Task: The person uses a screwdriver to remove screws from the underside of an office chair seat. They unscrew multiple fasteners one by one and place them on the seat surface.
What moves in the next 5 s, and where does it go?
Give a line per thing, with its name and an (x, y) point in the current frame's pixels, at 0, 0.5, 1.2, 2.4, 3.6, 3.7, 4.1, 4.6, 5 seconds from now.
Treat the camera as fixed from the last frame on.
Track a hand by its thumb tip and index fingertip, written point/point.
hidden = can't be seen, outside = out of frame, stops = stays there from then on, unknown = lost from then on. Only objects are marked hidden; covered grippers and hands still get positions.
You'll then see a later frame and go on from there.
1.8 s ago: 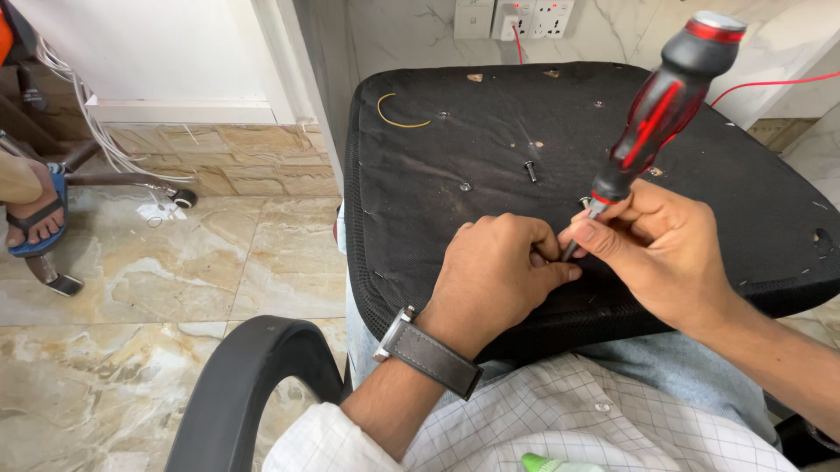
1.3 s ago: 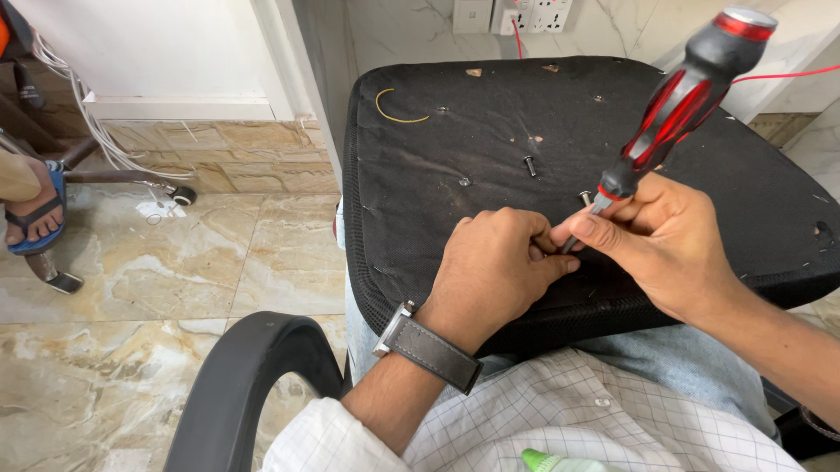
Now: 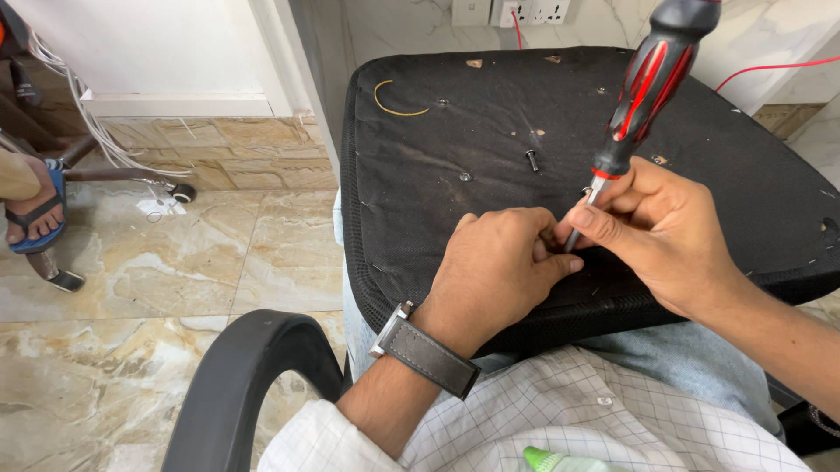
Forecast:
red and black screwdriver: (639, 105) (647, 115) (635, 123) (650, 113) (625, 120) (616, 117) (625, 123) (637, 118) (651, 115)
right hand: (584, 213)/(586, 212) (583, 224)/(570, 224) (580, 226)/(581, 220) (586, 219)/(571, 221) (576, 228)/(579, 228) (579, 227)/(576, 229) (577, 230)/(571, 227) (580, 225)/(572, 221) (579, 226)/(566, 224)

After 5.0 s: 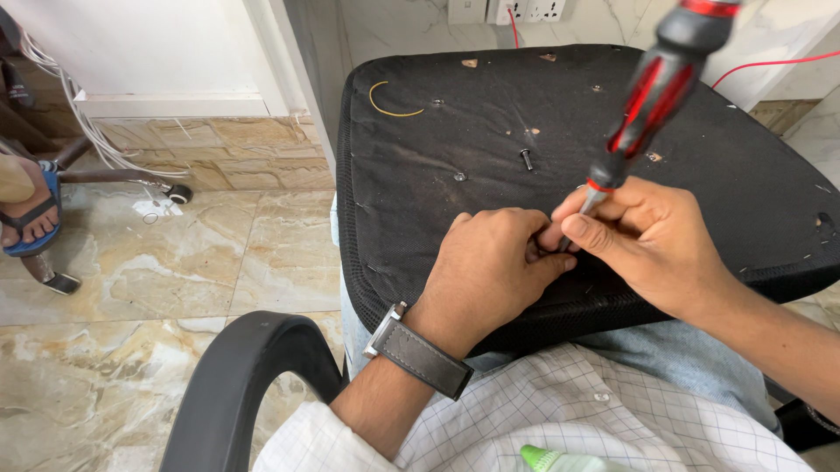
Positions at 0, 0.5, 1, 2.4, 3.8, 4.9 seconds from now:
red and black screwdriver: (643, 111) (654, 108) (653, 112) (631, 104) (609, 101) (618, 108)
right hand: (573, 223)/(560, 222) (583, 216)/(561, 203) (581, 209)/(563, 216) (577, 211)/(572, 188) (569, 219)/(552, 214) (576, 216)/(553, 221)

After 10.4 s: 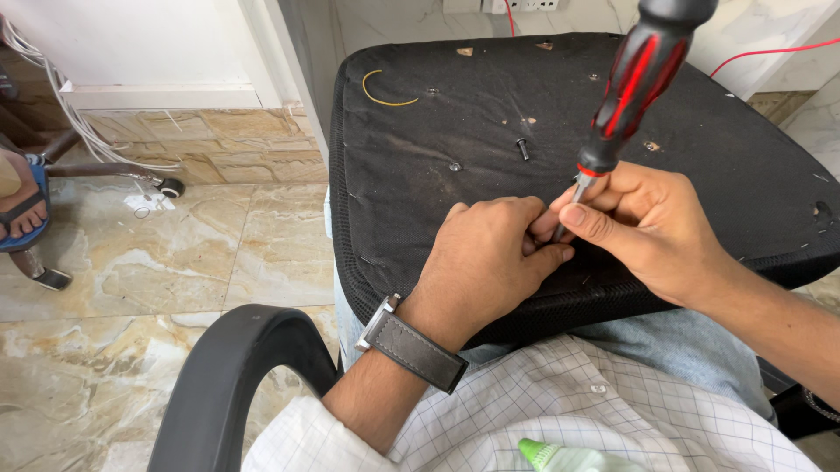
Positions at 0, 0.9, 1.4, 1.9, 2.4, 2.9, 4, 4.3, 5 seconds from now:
red and black screwdriver: (629, 97) (615, 100) (625, 113) (622, 105) (630, 105) (606, 109) (637, 101) (625, 92) (645, 93)
right hand: (572, 211)/(560, 213) (570, 216)/(560, 216) (565, 224)/(559, 220) (566, 217)/(563, 216) (572, 214)/(568, 213) (567, 219)/(561, 218) (573, 210)/(569, 209) (572, 209)/(555, 210) (576, 204)/(579, 193)

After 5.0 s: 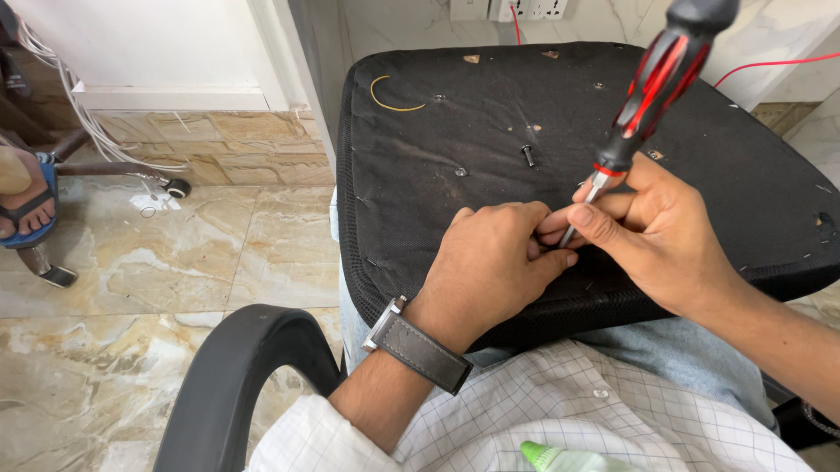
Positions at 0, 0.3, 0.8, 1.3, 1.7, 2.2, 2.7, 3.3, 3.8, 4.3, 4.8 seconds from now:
red and black screwdriver: (648, 102) (659, 103) (650, 105) (672, 113) (657, 112) (632, 105) (628, 102) (635, 98) (632, 95) (616, 97) (627, 99)
right hand: (580, 211)/(583, 200) (581, 212)/(580, 205) (585, 209)/(571, 205) (582, 216)/(572, 214) (579, 216)/(577, 212) (579, 215)/(566, 210) (578, 215)/(564, 212) (581, 210)/(571, 205) (581, 207)/(567, 196) (585, 204)/(569, 209) (594, 201)/(558, 206)

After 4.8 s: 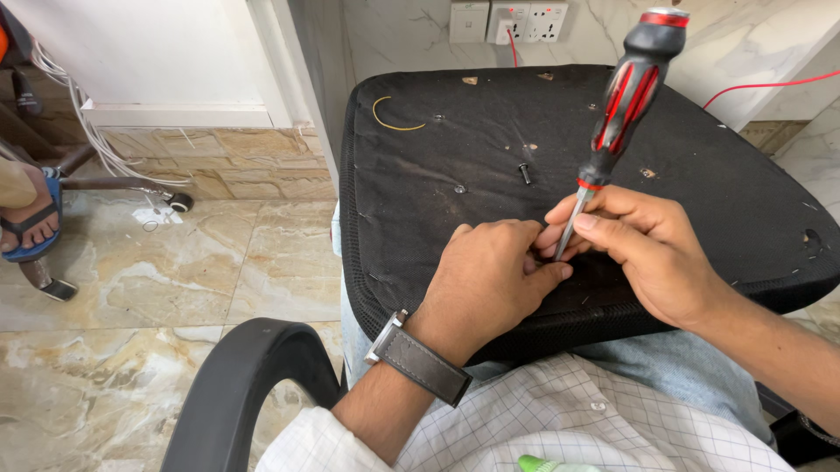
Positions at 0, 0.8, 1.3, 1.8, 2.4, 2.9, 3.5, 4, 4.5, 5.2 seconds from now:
red and black screwdriver: (619, 121) (656, 128) (647, 126) (635, 126) (629, 119) (633, 122) (623, 120) (650, 126) (649, 128) (612, 120)
right hand: (590, 218)/(555, 222) (582, 221)/(568, 224) (579, 226)/(572, 223) (578, 225)/(556, 233) (577, 225)/(561, 227) (576, 225)/(568, 227) (576, 226)/(564, 220) (577, 225)/(568, 222) (577, 228)/(577, 222) (571, 225)/(548, 219)

